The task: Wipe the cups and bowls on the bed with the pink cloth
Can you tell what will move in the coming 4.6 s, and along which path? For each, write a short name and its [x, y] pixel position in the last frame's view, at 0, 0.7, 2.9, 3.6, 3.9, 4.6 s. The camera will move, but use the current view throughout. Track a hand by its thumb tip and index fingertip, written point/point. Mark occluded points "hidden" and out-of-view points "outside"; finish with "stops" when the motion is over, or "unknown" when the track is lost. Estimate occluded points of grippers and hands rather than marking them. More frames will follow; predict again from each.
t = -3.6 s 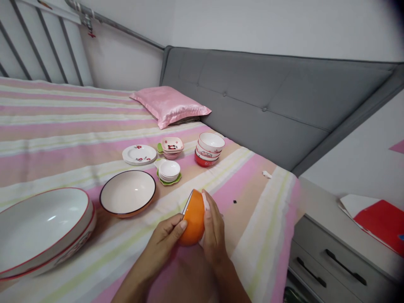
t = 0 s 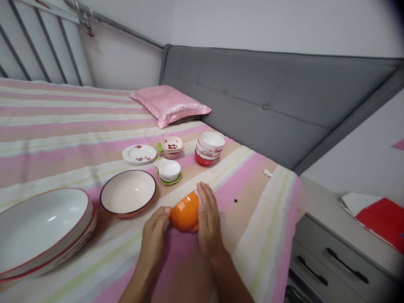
small orange bowl with white inside: [186, 213] hidden hidden [186, 209] [183, 208] [180, 202]
pale pink cloth: [217, 221] [206, 210] [198, 209] [206, 228] [204, 227] [215, 219]
right hand: [202, 207]/[199, 186] [193, 220]/[191, 192] [165, 228]/[156, 210] [199, 186]/[193, 181] [198, 185]/[193, 184] [191, 196]/[179, 189]

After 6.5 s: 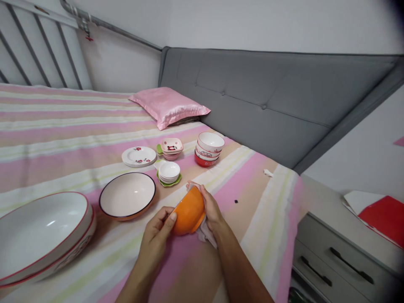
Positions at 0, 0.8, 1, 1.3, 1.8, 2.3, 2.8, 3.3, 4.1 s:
small orange bowl with white inside: [189, 211] [190, 199] [190, 198] [184, 216] [195, 208] [179, 216] hidden hidden [176, 204]
pale pink cloth: [206, 230] [200, 211] [199, 209] [217, 222] [209, 232] [210, 209] [197, 212] [206, 232] [198, 227]
left hand: [177, 213]/[180, 215] [174, 220]/[175, 212] [176, 217]/[177, 214] [181, 214]/[184, 213] [189, 227]/[187, 215] [187, 222]/[182, 224] unknown
right hand: [202, 184]/[190, 182] [162, 225]/[150, 207] [168, 217]/[157, 201] [192, 194]/[178, 184] [210, 184]/[200, 178] [185, 207]/[172, 191] [159, 230]/[147, 213] [187, 185]/[174, 180] [196, 191]/[191, 181]

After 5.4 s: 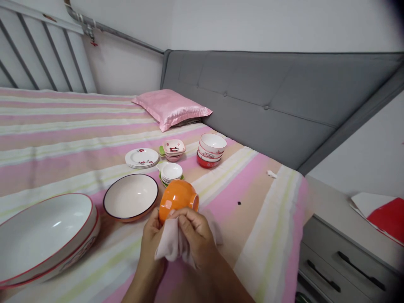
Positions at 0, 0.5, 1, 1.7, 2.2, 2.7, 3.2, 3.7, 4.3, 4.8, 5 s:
small orange bowl with white inside: [178, 201] [180, 202] [173, 212] [185, 208] [180, 197] [187, 200] [181, 209] [176, 220] [191, 203] [186, 194] [186, 198]
pale pink cloth: [177, 241] [183, 224] [192, 207] [200, 193] [190, 210] [202, 191] [195, 202] [195, 209] [201, 202] [190, 207] [191, 211]
left hand: [177, 215]/[171, 208] [190, 220]/[183, 213] [181, 217]/[178, 214] [191, 220]/[192, 216] [172, 216]/[173, 205] [190, 228]/[192, 215] [183, 219]/[185, 226] [175, 214]/[179, 210] [189, 224]/[191, 214] [178, 219]/[178, 206] [177, 217]/[176, 204]
right hand: [180, 215]/[168, 221] [199, 200]/[192, 193] [181, 215]/[174, 196] [190, 203]/[185, 184] [165, 231]/[158, 208] [195, 200]/[186, 181] [176, 216]/[173, 191] [171, 235]/[171, 199] [209, 196]/[199, 178] [160, 245]/[158, 207] [156, 251]/[155, 208]

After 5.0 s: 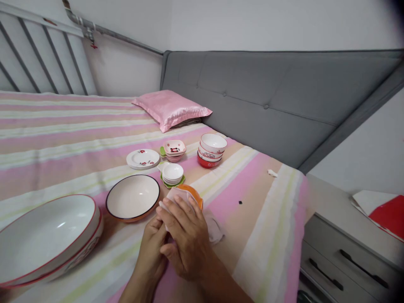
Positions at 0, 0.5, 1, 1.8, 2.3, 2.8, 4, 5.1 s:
small orange bowl with white inside: [187, 198] [191, 204] [181, 209] [182, 222] [189, 213] [183, 207] [179, 205] [194, 200]
pale pink cloth: [193, 210] [196, 189] [194, 196] [197, 212] [204, 221] [206, 224] [198, 221] hidden
left hand: [178, 217]/[177, 203] [192, 225]/[195, 214] [185, 216]/[189, 215] [181, 214]/[186, 216] [186, 215]/[193, 216] [174, 208]/[179, 206] [171, 206]/[174, 203] [179, 208]/[182, 202]
right hand: [159, 250]/[157, 208] [202, 190]/[191, 175] [179, 215]/[173, 190] [180, 204]/[176, 187] [196, 184]/[184, 179] [201, 186]/[190, 191] [197, 208]/[194, 201] unknown

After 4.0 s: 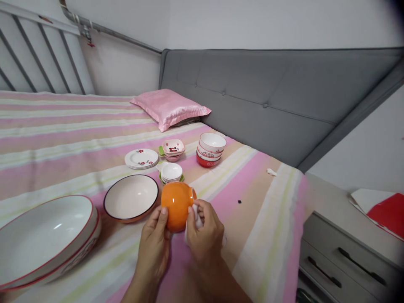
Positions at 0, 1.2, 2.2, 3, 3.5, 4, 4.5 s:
small orange bowl with white inside: [177, 205] [192, 200] [180, 209] [185, 213] stops
pale pink cloth: [196, 221] hidden [217, 211] [191, 208] [192, 216] [194, 218] [204, 209]
left hand: [169, 207]/[172, 203] [178, 209]/[181, 202] [180, 210]/[168, 203] [191, 213]/[176, 208] [191, 214]/[177, 209] [197, 223]/[180, 209] [194, 219]/[179, 208]

